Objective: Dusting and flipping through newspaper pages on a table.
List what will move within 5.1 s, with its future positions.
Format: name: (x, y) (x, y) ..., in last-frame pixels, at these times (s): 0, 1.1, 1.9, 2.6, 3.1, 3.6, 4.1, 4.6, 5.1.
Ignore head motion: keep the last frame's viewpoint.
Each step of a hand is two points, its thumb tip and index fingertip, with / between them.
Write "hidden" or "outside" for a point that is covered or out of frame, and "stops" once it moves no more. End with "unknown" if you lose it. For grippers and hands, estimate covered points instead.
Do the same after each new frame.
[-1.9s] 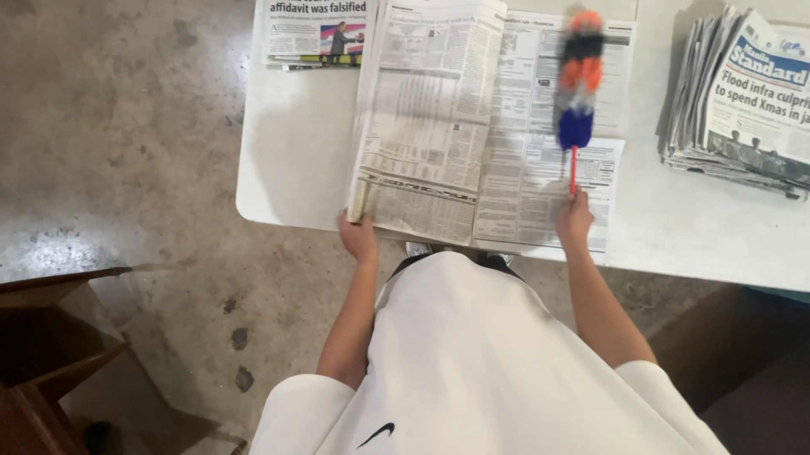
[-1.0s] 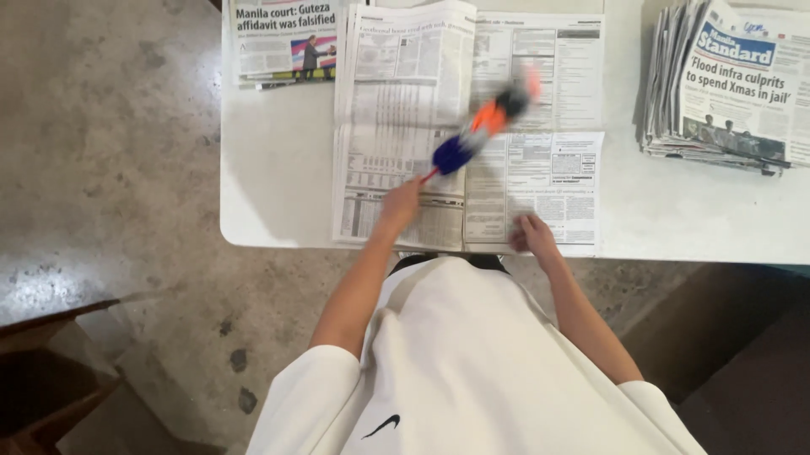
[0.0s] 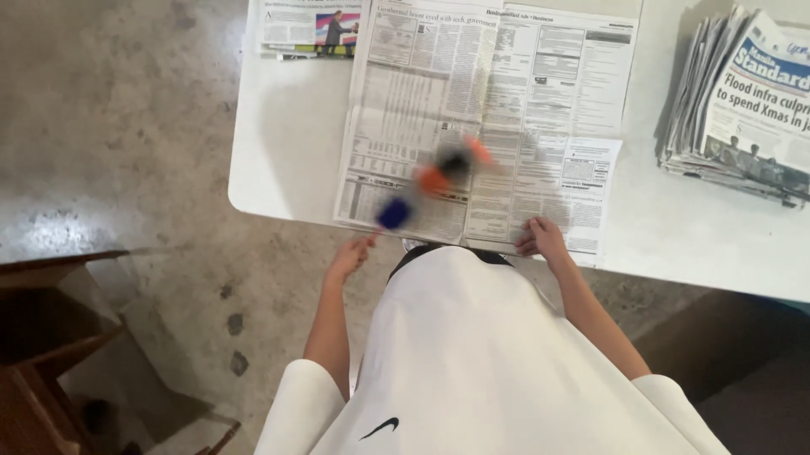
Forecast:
multicolored duster with red handle: (415, 195) (494, 100) (450, 184) (599, 125) (590, 122) (623, 120) (565, 95) (518, 104) (447, 86)
Manila Bulletin newspaper: (482, 129) (482, 129) (482, 129) (482, 129) (444, 94) (450, 98) (470, 112) (479, 114) (479, 114)
left hand: (364, 241)/(372, 244) (491, 175)/(488, 172) (419, 187)/(414, 171) (428, 181)/(432, 152) (493, 214)/(504, 198) (460, 173)/(465, 170) (373, 184)/(374, 180) (334, 194)/(326, 193) (454, 177)/(458, 176)
right hand: (534, 219)/(524, 226) (484, 195)/(480, 191) (539, 222)/(534, 222) (600, 215)/(601, 215) (599, 213)/(597, 214) (605, 213)/(596, 223) (561, 201)/(556, 198) (519, 202)/(512, 203) (477, 199)/(473, 204)

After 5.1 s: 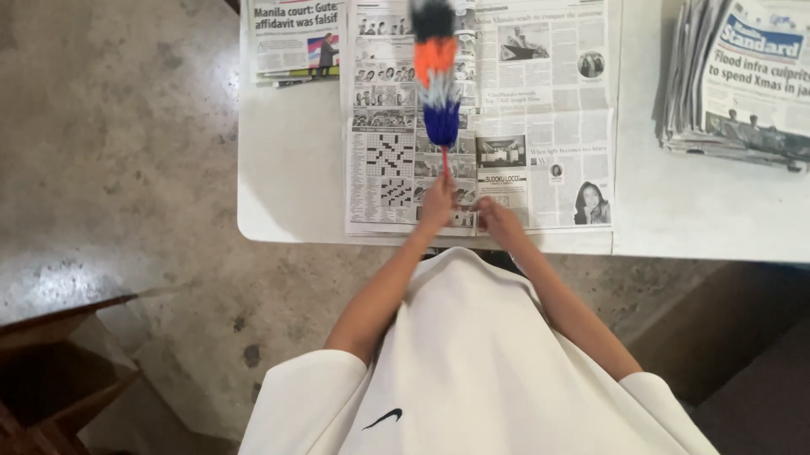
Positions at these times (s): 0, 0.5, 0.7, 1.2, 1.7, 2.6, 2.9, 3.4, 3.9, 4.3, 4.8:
multicolored duster with red handle: (439, 94) (349, 92) (456, 144) (408, 181) (409, 174) (504, 106) (486, 129) (513, 211) (566, 157) (588, 137) (602, 123)
left hand: (455, 181)/(458, 180) (363, 158)/(373, 163) (390, 181)/(393, 184) (366, 246)/(369, 245) (381, 243)/(385, 239) (447, 210)/(446, 193) (429, 215)/(431, 195) (429, 211)/(429, 200) (465, 208)/(467, 203) (511, 222)/(512, 206) (499, 209)/(502, 202)
right hand: (479, 201)/(476, 206) (513, 225)/(514, 225) (513, 224)/(514, 225) (517, 223)/(514, 228) (512, 225)/(510, 229) (545, 193)/(539, 190) (546, 201)/(541, 203) (592, 262)/(586, 255) (594, 240)/(588, 249) (610, 225)/(601, 238) (604, 214)/(596, 227)

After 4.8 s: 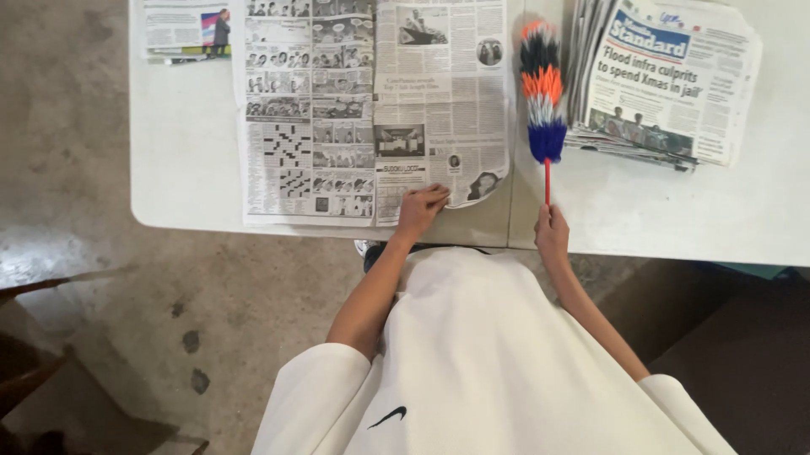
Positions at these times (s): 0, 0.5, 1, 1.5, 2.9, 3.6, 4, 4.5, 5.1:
multicolored duster with red handle: (544, 118) (530, 63) (524, 66) (547, 78) (523, 93) (551, 115) (578, 104) (377, 105) (321, 87)
Manila Bulletin newspaper: (376, 102) (371, 102) (396, 96) (383, 97) (365, 100) (380, 108) (392, 126) stops
left hand: (448, 201)/(451, 195) (446, 196)/(447, 189) (479, 184)/(480, 179) (470, 180)/(468, 180) (467, 210)/(464, 198) (291, 187)/(288, 186) (258, 226)/(237, 237) (430, 179)/(439, 179) (336, 161)/(340, 170)
right hand: (546, 207)/(539, 219) (491, 179)/(511, 177) (483, 173)/(502, 182) (497, 178)/(513, 184) (476, 198)/(503, 191) (502, 210)/(522, 211) (532, 196)/(530, 203) (424, 199)/(423, 196) (487, 206)/(475, 219)

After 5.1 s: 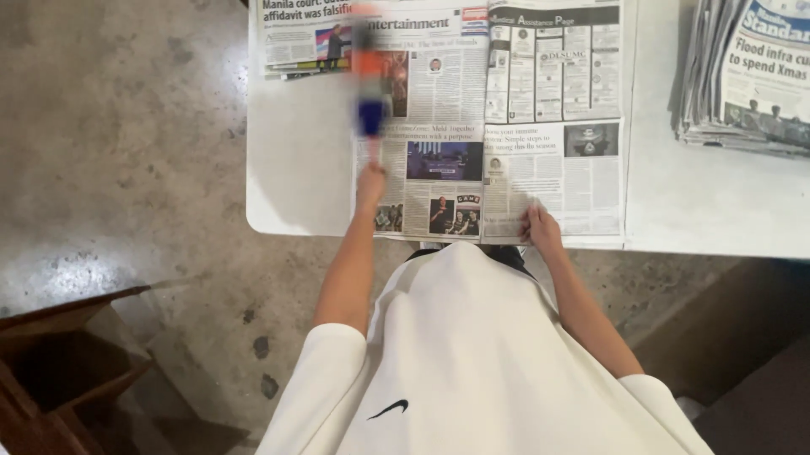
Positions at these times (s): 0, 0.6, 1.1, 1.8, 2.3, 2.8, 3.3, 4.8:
multicolored duster with red handle: (368, 94) (365, 154) (362, 143) (533, 106) (567, 135) (622, 118) (613, 84) (409, 158)
Manila Bulletin newspaper: (486, 123) (486, 123) (486, 123) (486, 123) (486, 123) (486, 123) (467, 77) (404, 136)
left hand: (381, 164)/(384, 173) (373, 225)/(376, 228) (365, 210)/(371, 213) (434, 220)/(426, 191) (435, 201)/(423, 169) (435, 194)/(436, 163) (503, 202)/(508, 190) (366, 214)/(360, 216)
right hand: (533, 207)/(520, 220) (523, 205)/(520, 208) (499, 214)/(498, 212) (560, 196)/(552, 191) (592, 217)/(589, 219) (620, 210)/(608, 217) (617, 180)/(603, 189) (485, 206)/(480, 215)

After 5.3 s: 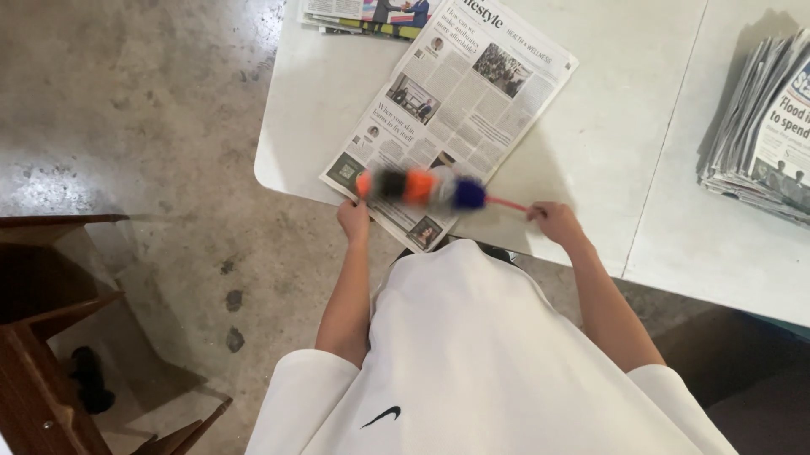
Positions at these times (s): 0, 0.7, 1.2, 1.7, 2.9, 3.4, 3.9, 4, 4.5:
multicolored duster with red handle: (448, 192) (483, 90) (610, 114) (586, 113) stops
Manila Bulletin newspaper: (447, 119) (447, 119) (432, 102) (448, 119) (477, 115) (424, 60) outside outside outside
left hand: (360, 197)/(363, 207) (365, 200)/(362, 210) (349, 183)/(332, 174) (393, 145)/(362, 109) (426, 130)/(412, 135) (351, 110)/(354, 114) (281, 27)/(281, 29) (289, 45)/(272, 40) (350, 120)/(350, 108)
right hand: (538, 213)/(532, 216) (534, 170)/(525, 176) (597, 201)/(589, 209) (502, 195)/(501, 164) (513, 180)/(512, 181) (482, 105)/(489, 105) (402, 8)/outside (405, 24)/outside (463, 118)/(464, 108)

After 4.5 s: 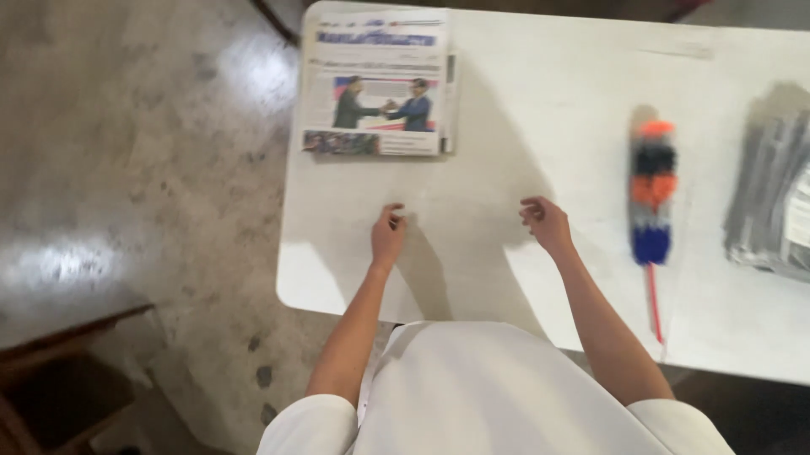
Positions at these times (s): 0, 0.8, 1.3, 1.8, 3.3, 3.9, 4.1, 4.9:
multicolored duster with red handle: (652, 220) (652, 220) (652, 220) (652, 220) (613, 206) (597, 212) (725, 230) (625, 198)
Manila Standard newspaper: (799, 209) outside outside (731, 183) (546, 187) (558, 187) (564, 185) (558, 178)
left hand: (405, 220)/(403, 208) (692, 213)/(692, 210) (737, 199)/(726, 200) (624, 181)/(626, 183) (475, 249)/(474, 253) (489, 254)/(477, 235) (496, 262)/(495, 228) (496, 234)/(497, 242)
right hand: (525, 213)/(523, 201) (784, 246)/outside (778, 240)/(775, 223) (676, 301)/(686, 287) (598, 293)/(590, 291) (612, 296)/(615, 292) (656, 290)/(638, 298) (622, 292)/(613, 301)

